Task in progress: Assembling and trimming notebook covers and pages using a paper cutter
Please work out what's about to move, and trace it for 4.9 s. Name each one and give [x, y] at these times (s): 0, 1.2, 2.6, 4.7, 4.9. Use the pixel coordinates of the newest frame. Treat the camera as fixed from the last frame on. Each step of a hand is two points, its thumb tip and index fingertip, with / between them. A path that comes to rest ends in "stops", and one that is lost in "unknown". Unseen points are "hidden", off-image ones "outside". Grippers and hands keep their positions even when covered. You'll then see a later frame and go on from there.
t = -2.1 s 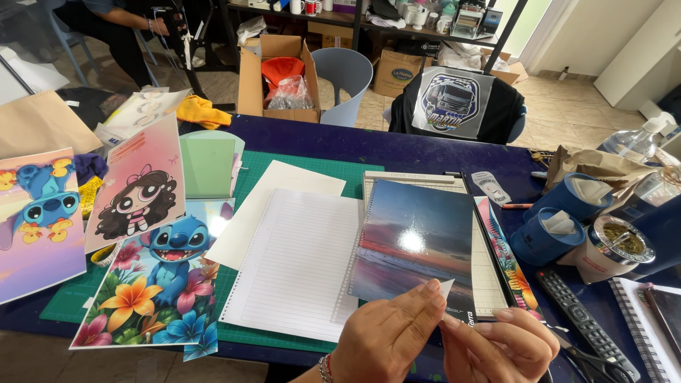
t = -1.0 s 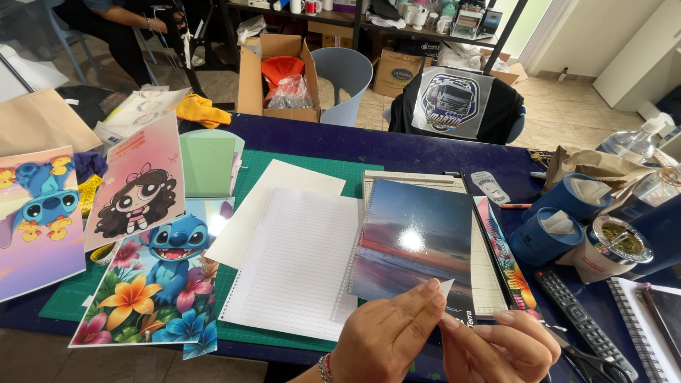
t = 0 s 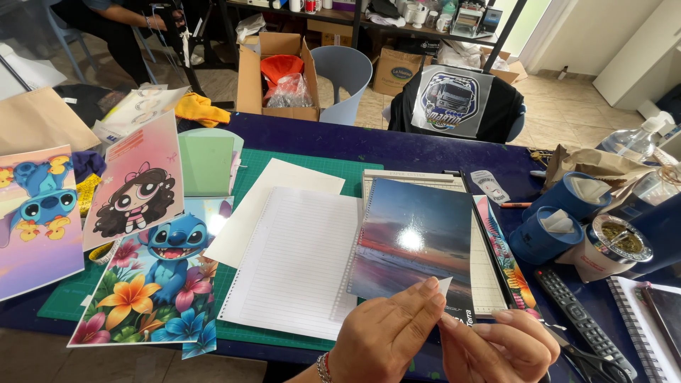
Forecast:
white backing paper strip: [445, 285] [446, 286] [445, 288] hidden [445, 302]
left hand: [427, 326]/[442, 298] [429, 326]/[442, 296] [424, 319]/[438, 292] [392, 332]/[409, 303] [415, 332]/[432, 305]
right hand: [441, 308]/[447, 321] [441, 308]/[447, 320] [436, 306]/[444, 316] [464, 315]/[464, 327] [439, 324]/[440, 324]

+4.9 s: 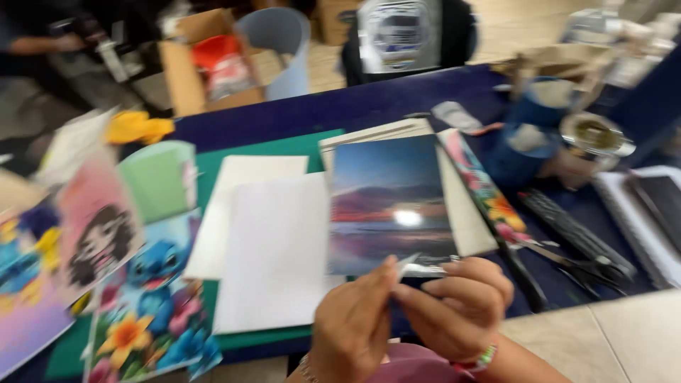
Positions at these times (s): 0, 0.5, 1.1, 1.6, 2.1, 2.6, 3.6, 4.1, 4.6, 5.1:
right hand: [400, 290]/[401, 290] [395, 277]/[399, 287] stops

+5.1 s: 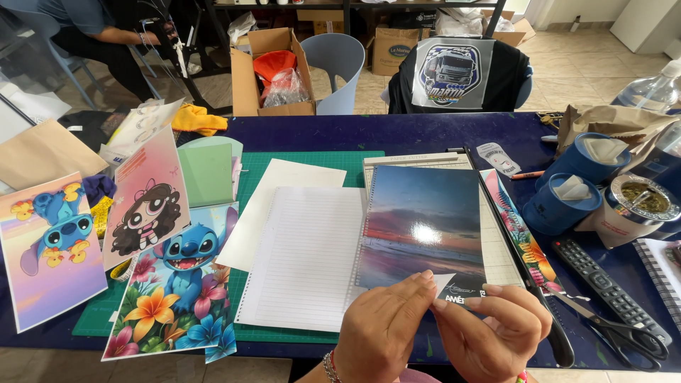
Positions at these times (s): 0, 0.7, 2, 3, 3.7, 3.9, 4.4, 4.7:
pastel Stitch and duck sticker strip: [436, 297] [437, 300] [438, 299] [439, 297] [439, 300] [436, 304] [386, 354] [417, 340]
white backing paper strip: [441, 282] [443, 285] [443, 283] [443, 283] [441, 285] [441, 294] [416, 308] [360, 268]
left hand: [423, 304]/[432, 284] [420, 304]/[431, 286] [421, 304]/[430, 284] [425, 308]/[434, 286] [419, 310]/[435, 288] [425, 316]/[436, 298] [405, 288]/[405, 295] [313, 233]/[316, 249]
right hand: [438, 294]/[442, 303] [435, 296]/[443, 305] [436, 293]/[443, 303] [438, 295]/[443, 305] [441, 300]/[440, 303] [439, 307]/[440, 308] [432, 320]/[428, 322] [471, 361]/[462, 352]

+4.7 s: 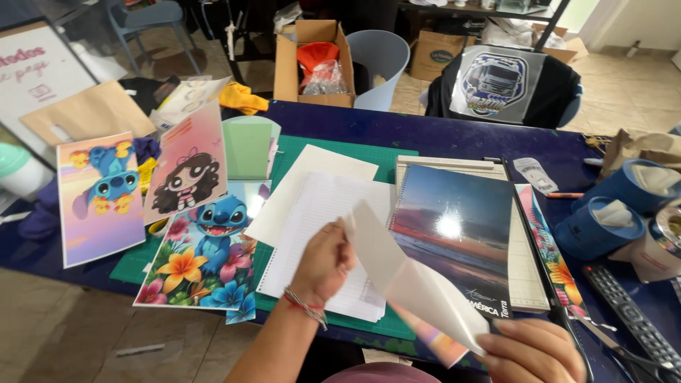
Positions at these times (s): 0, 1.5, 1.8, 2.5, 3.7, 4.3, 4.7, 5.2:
pastel Stitch and duck sticker strip: [436, 338] hidden hidden [502, 326] [447, 153] [426, 218] [408, 220] [404, 217]
white backing paper strip: [385, 261] [328, 206] [300, 226] [266, 259] [257, 249] stops
left hand: [342, 221]/[343, 236] [250, 214]/[250, 214] [243, 208]/[246, 209] [244, 222]/[216, 197] [383, 234]/[383, 235] [396, 290]/[392, 294] [385, 288]/[383, 290] [381, 283]/[371, 292]

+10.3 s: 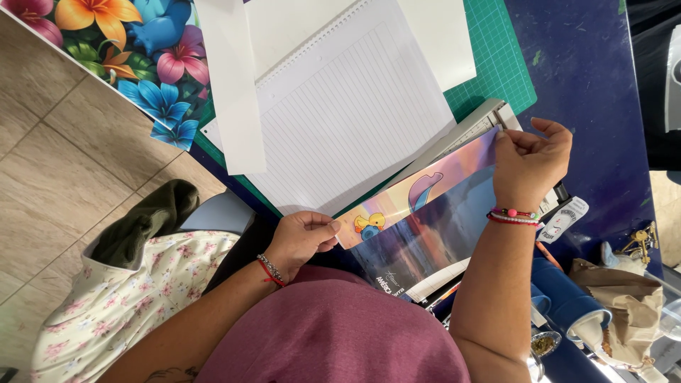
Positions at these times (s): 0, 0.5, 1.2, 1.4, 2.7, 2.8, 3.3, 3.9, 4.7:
sunset beach notebook cover: [434, 219] [436, 218] [436, 222] [440, 223] [439, 228] [439, 228] [441, 229] [449, 232] [444, 226]
left hand: [341, 225]/[336, 224] [338, 226]/[329, 213] [344, 230]/[332, 204] [341, 235]/[333, 197] [343, 233]/[330, 197] [340, 231]/[327, 195] [344, 226]/[328, 191] [339, 221]/[322, 190] [328, 219]/[314, 196]
right hand: [504, 133]/[533, 125] [506, 135]/[534, 120] [508, 136]/[532, 115] [510, 134]/[531, 117] [516, 150]/[543, 128] [514, 151]/[540, 131] [518, 152]/[541, 136] [480, 180]/[495, 162] [474, 179]/[492, 156]

